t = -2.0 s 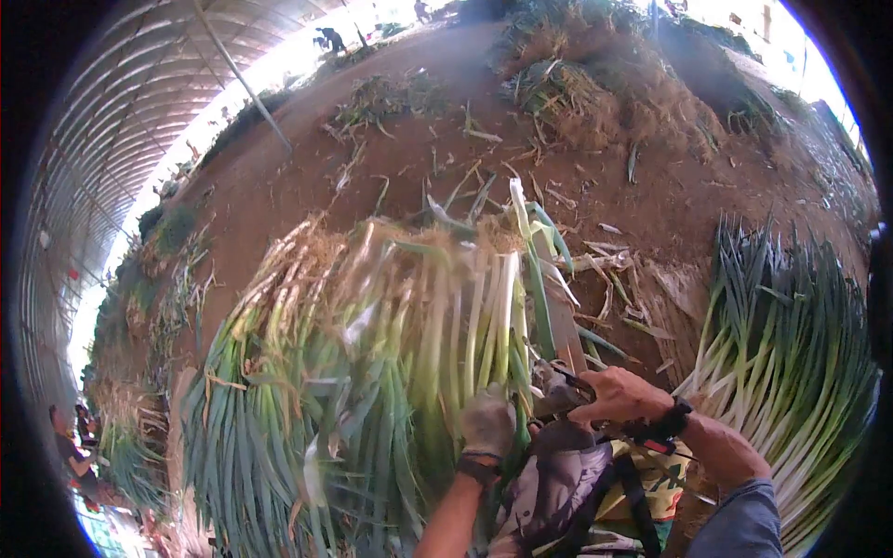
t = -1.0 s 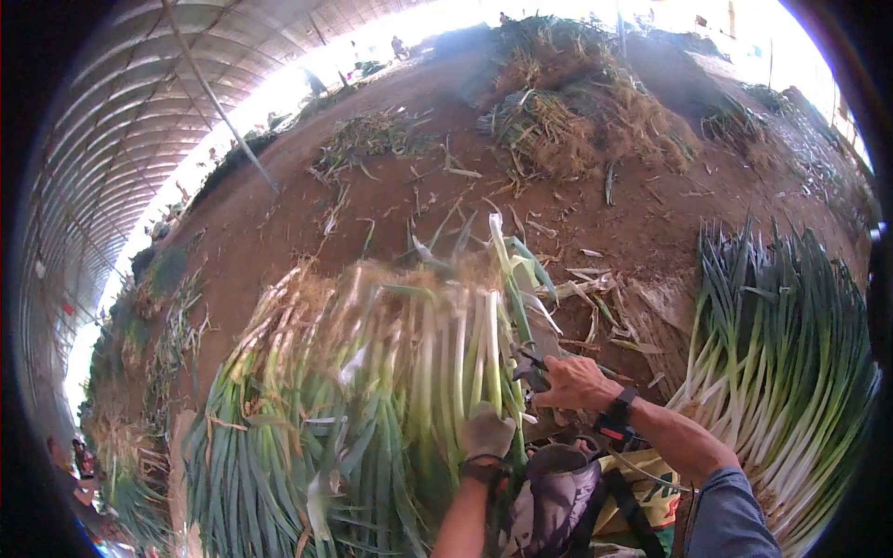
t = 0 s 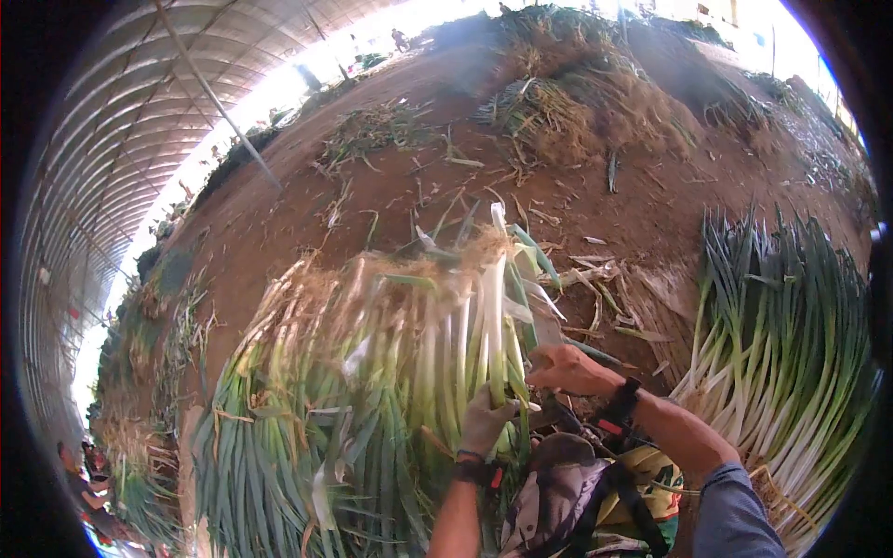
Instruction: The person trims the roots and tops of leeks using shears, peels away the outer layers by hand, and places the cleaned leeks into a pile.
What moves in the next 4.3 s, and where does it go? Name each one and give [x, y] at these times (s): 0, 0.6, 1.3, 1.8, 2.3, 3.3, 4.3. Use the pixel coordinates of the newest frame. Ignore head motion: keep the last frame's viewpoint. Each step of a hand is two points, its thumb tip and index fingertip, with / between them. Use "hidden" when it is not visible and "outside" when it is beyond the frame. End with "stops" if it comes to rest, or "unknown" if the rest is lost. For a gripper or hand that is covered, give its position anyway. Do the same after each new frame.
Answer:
bunch of leeks: [497, 365] [529, 359] [507, 360] [510, 363] [507, 367] stops
left hand: [516, 400]/[506, 386] [490, 390]/[480, 380] [507, 388]/[498, 379] [475, 375]/[461, 362] [482, 386]/[477, 373] [437, 398]/[426, 392] [468, 413]/[449, 414]
right hand: [531, 382]/[535, 366] [534, 310]/[529, 315] [505, 335]/[503, 345] [502, 347]/[500, 347] [515, 359]/[499, 347] [495, 353]/[488, 344] [497, 346]/[489, 344]

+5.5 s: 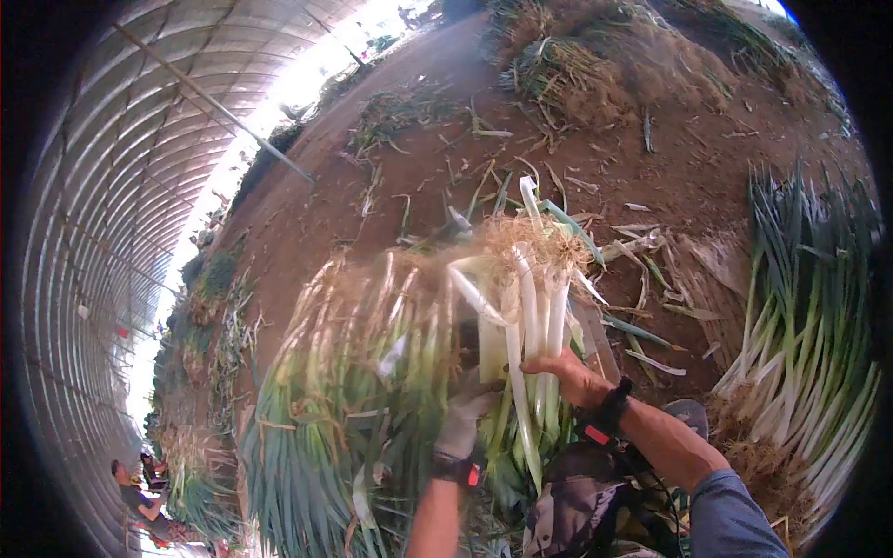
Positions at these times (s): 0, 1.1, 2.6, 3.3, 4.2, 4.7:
bunch of leeks: [527, 374] [518, 375] [480, 404] [468, 435] [435, 490] [445, 491]
white leek peelings: hidden hidden hidden hidden [520, 410] [517, 301]
left hand: [489, 399]/[498, 386] [541, 395]/[524, 371] [500, 411]/[487, 393] [492, 452]/[475, 430] [456, 497]/[448, 476] [471, 494]/[462, 471]
right hand: [528, 366]/[516, 356] [513, 379]/[506, 353] [515, 433]/[521, 399] [514, 315]/[510, 306] [524, 401]/[485, 358] [494, 270]/[489, 263]

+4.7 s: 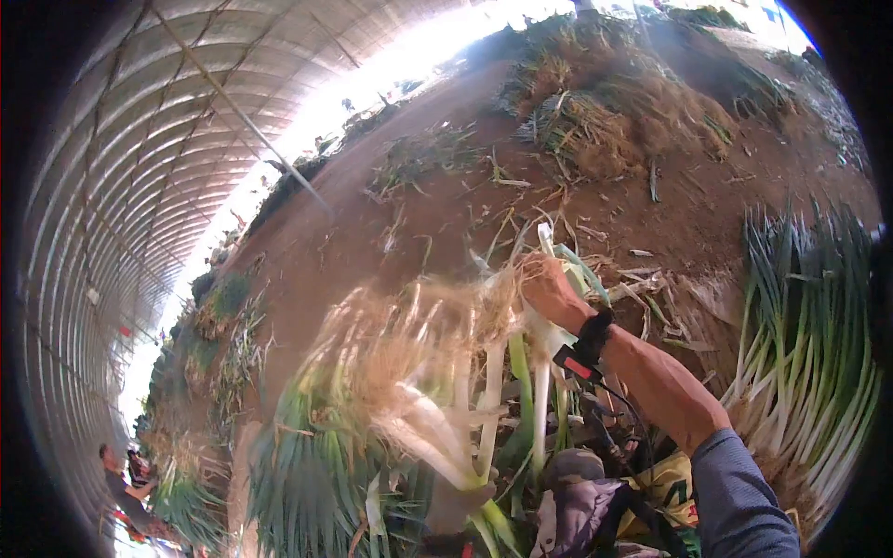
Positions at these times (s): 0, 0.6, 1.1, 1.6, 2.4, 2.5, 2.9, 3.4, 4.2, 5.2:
bunch of leeks: [467, 481] [467, 486] [446, 497] [468, 486] [447, 499] [437, 497] [455, 496] [491, 497] [450, 478] [479, 462]
white leek peelings: [537, 318] [559, 274] [572, 252] [521, 341] [540, 318] [544, 350] [523, 440] [508, 386] [483, 303] [483, 303]
left hand: [491, 484]/[483, 464] [497, 489]/[487, 472] [476, 503]/[458, 479] [492, 501]/[474, 475] [468, 509]/[457, 484] [455, 508]/[446, 484] [469, 513]/[467, 484] [504, 529]/[509, 491] [472, 488]/[467, 469] [504, 479]/[499, 467]
right hand: [519, 292]/[515, 287] [565, 228]/[560, 237] [585, 239]/[572, 240] [515, 331]/[497, 317] [543, 300]/[525, 297] [545, 342]/[518, 331] [509, 420]/[478, 411] [489, 301]/[486, 294] [475, 404]/[438, 352] [558, 288]/[549, 277]

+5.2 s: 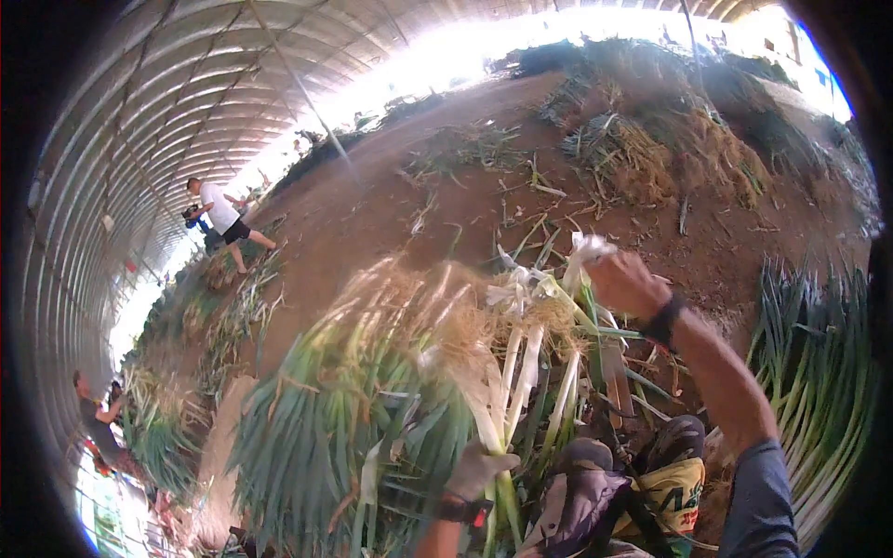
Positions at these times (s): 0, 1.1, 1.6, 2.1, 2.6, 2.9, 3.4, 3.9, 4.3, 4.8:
bunch of leeks: [494, 439] [523, 430] [537, 432] [552, 434] [520, 436] [425, 438] [350, 435] [312, 435] [303, 441] [226, 343]
left hand: [516, 459]/[511, 448] [542, 449]/[523, 432] [548, 451]/[528, 433] [565, 445]/[540, 435] [536, 451]/[523, 435] [438, 436]/[432, 415] [335, 434]/[321, 384] [263, 437]/[268, 364] [248, 442]/[245, 367] [190, 304]/[192, 300]
right hand: [599, 283]/[593, 272] [545, 374]/[545, 343] [619, 236]/[614, 222] [545, 376]/[545, 369] [631, 250]/[623, 223] [624, 375]/[610, 356] [488, 446]/[450, 405] [507, 427]/[486, 414] [505, 441]/[500, 428] [554, 382]/[538, 344]

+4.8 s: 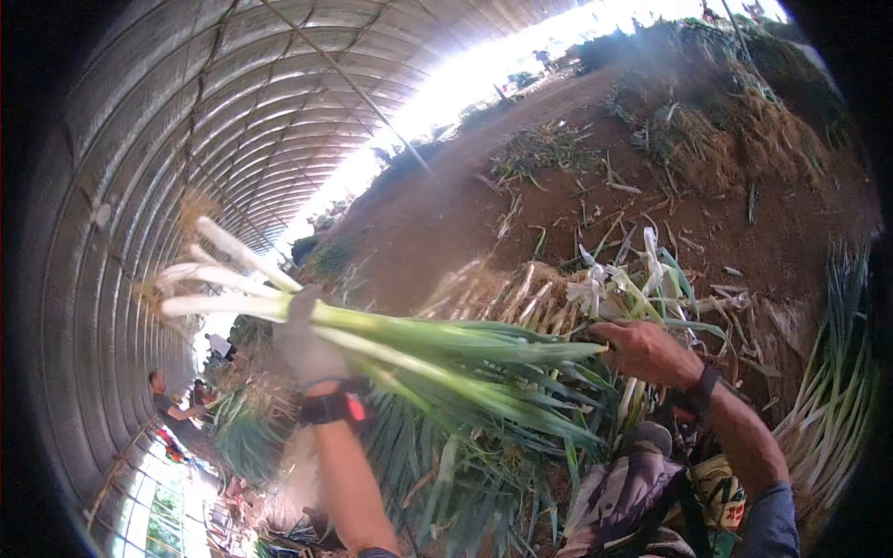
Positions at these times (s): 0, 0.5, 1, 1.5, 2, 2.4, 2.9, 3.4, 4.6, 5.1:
bunch of leeks: [335, 324] [393, 309] [394, 301] [430, 322] [458, 329] [470, 328] [419, 315] [344, 301] [341, 330] [316, 345]
left hand: [307, 293]/[306, 291] [388, 282]/[381, 279] [388, 266]/[375, 263] [429, 292]/[421, 291] [477, 314]/[466, 301] [487, 313]/[476, 301] [411, 288]/[408, 287] [317, 263]/[316, 264] [314, 292]/[309, 294] [264, 310]/[263, 315]
right hand: [609, 359]/[596, 325] [555, 351]/[543, 341] [494, 378]/[472, 357] [493, 401]/[492, 393] [510, 438]/[507, 430] [527, 399]/[525, 389] [567, 489]/[560, 483] [524, 449]/[497, 415] [553, 476]/[546, 467] [627, 417]/[629, 417]

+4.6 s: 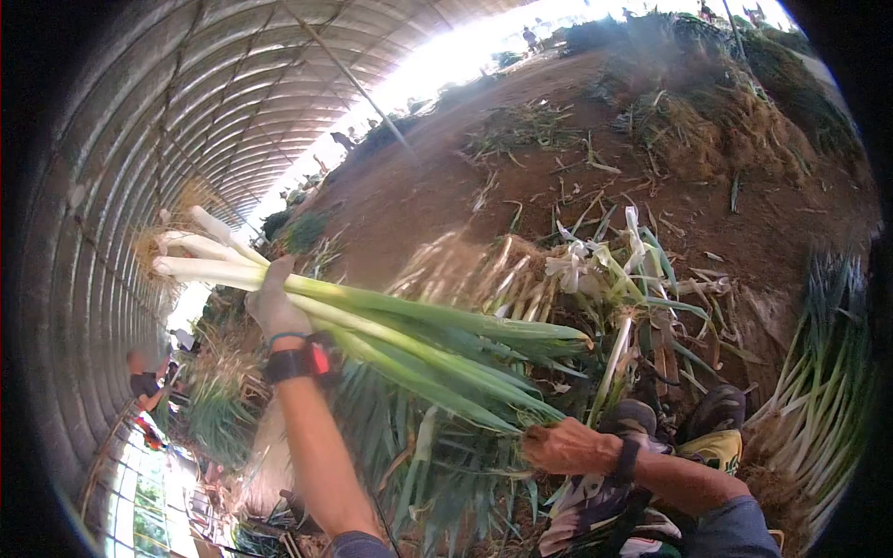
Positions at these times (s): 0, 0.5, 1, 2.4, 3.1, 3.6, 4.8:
bunch of leeks: [314, 300] [287, 317] [247, 325] [339, 246] [339, 254] [648, 325] [759, 291]
left hand: [285, 259]/[280, 261] [232, 281]/[232, 287] [166, 296]/[170, 298] [328, 207]/[283, 167] [307, 186]/[275, 170] [615, 351]/[618, 318] [699, 344]/[699, 298]
right hand: [539, 454]/[531, 445] [612, 394]/[614, 394] [589, 394]/[588, 377] [574, 336]/[568, 283] [636, 365]/[629, 338] [656, 373]/[641, 325] [800, 321]/[804, 274]

